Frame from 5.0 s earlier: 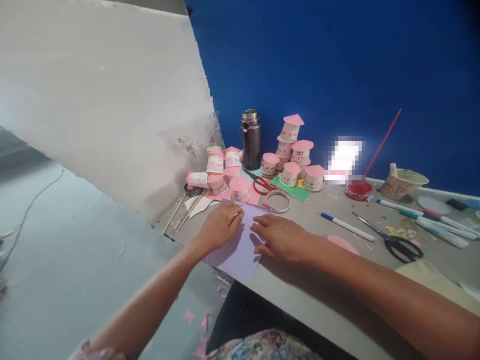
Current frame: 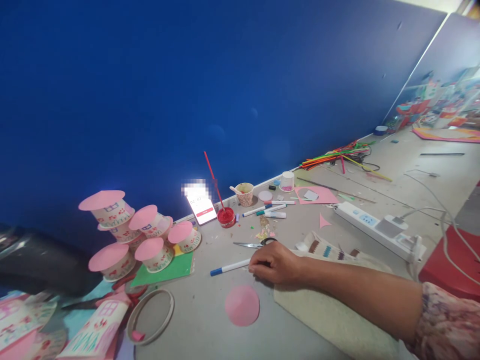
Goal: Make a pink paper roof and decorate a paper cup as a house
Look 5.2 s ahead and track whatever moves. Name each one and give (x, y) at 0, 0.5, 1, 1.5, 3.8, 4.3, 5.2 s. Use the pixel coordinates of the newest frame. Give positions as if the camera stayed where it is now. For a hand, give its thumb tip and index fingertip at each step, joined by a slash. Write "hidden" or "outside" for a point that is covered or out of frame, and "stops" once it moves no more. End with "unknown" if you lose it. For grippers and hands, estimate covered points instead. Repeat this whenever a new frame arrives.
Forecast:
pink paper circle: (242, 306) (242, 306) (242, 306) (253, 307) (252, 313) stops

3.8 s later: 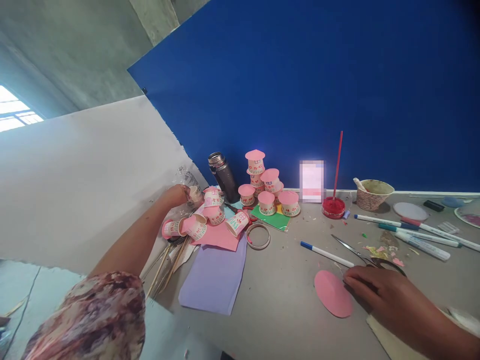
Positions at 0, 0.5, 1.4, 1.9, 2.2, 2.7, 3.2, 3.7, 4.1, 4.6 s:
pink paper circle: (332, 293) (332, 293) (332, 293) (332, 293) (332, 293) (332, 293) (332, 293) (341, 297) (342, 294) (369, 256)
plain white paper cup: (193, 195) (178, 185) (302, 314) (335, 290) (329, 294) (289, 261) (297, 261) (307, 268) (309, 268) (299, 261)
left hand: (195, 193)/(192, 190) (170, 185)/(167, 189) (296, 283)/(296, 283) (321, 274)/(314, 259) (339, 324)/(334, 274) (288, 256)/(295, 251) (296, 257)/(301, 252) (305, 259)/(313, 257) (306, 262)/(312, 253) (299, 258)/(303, 251)

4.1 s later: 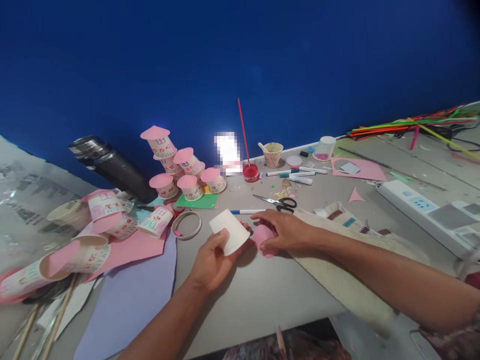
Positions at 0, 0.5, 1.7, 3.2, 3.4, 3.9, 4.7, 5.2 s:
pink paper circle: (263, 239) (273, 201) hidden (285, 196) stops
plain white paper cup: (229, 232) (217, 230) (216, 229) (205, 237) (205, 237) (221, 234) (216, 238) (214, 230)
white marker with blue end: (251, 212) (251, 212) (251, 212) (251, 224) (253, 221) (267, 185) (260, 211) (252, 229)
blue marker cap: (235, 212) (235, 212) (235, 212) (232, 234) (226, 241) hidden hidden hidden
left hand: (229, 228)/(236, 218) (218, 228)/(227, 220) (214, 223)/(219, 213) (226, 245)/(227, 250) (208, 247)/(208, 263) (230, 240)/(214, 215) (218, 221)/(228, 219) (218, 220)/(229, 217)
right hand: (263, 248)/(250, 217) (276, 191)/(274, 190) (271, 204)/(272, 209) (242, 243)/(234, 238) (242, 208)/(247, 218) (256, 182)/(261, 186) (244, 217)/(245, 218) (239, 234)/(234, 233)

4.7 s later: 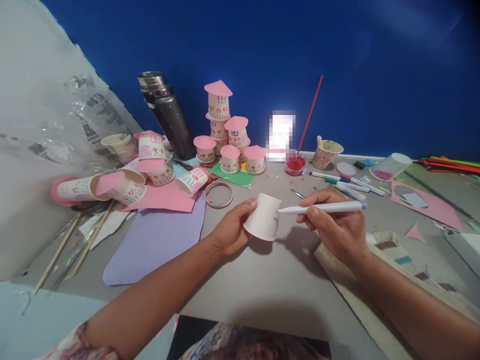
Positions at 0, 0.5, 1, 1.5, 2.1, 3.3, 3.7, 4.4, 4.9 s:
white marker with blue end: (323, 208) (310, 224) (309, 223) (309, 228) (309, 223) (312, 225) (309, 238) (308, 232) (311, 233)
right hand: (304, 208)/(301, 209) (292, 224)/(290, 220) (292, 221)/(287, 222) (292, 228)/(286, 230) (293, 222)/(288, 223) (297, 224)/(290, 225) (297, 238)/(283, 239) (293, 234)/(288, 237) (294, 232)/(287, 238)

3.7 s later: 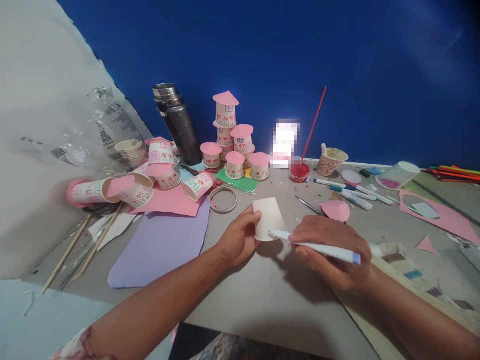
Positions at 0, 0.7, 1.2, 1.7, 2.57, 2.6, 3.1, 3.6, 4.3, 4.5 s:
white marker with blue end: (315, 246) (314, 241) (316, 241) (313, 242) (316, 249) (315, 249) (316, 252) (308, 254) (313, 254) (318, 254)
right hand: (303, 246)/(289, 246) (299, 242)/(294, 244) (300, 240)/(292, 245) (299, 239)/(290, 242) (298, 243)/(291, 243) (296, 244)/(290, 245) (297, 244)/(293, 245) (291, 247)/(288, 245) (292, 246)/(291, 244) (296, 245)/(293, 245)

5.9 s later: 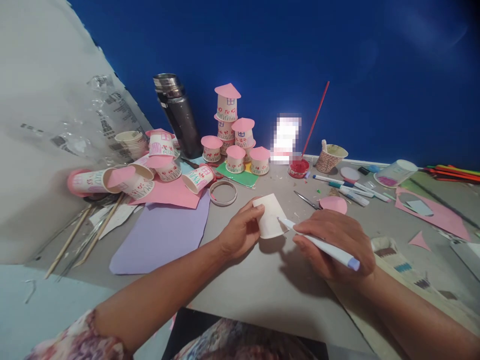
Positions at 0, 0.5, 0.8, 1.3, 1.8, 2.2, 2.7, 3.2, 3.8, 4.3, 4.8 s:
plain white paper cup: (269, 216) (270, 217) (270, 217) (271, 220) (270, 221) (270, 219) (272, 223) stops
white marker with blue end: (319, 243) (326, 234) (329, 236) (329, 233) (332, 239) (331, 238) (329, 230) (325, 234) (319, 240) (321, 237) (326, 234)
left hand: (269, 206)/(271, 203) (268, 205)/(272, 205) (268, 205)/(274, 203) (270, 206)/(277, 206) (269, 206)/(276, 208) (269, 206)/(275, 206) (271, 210)/(278, 210) (273, 210)/(280, 212) stops
right hand: (298, 234)/(294, 237) (307, 226)/(301, 232) (310, 230)/(301, 235) (311, 230)/(304, 233) (312, 234)/(307, 247) (314, 233)/(307, 246) (311, 227)/(304, 230) (309, 229)/(300, 234) (302, 237)/(295, 241) (304, 232)/(296, 237) (309, 224)/(303, 236)

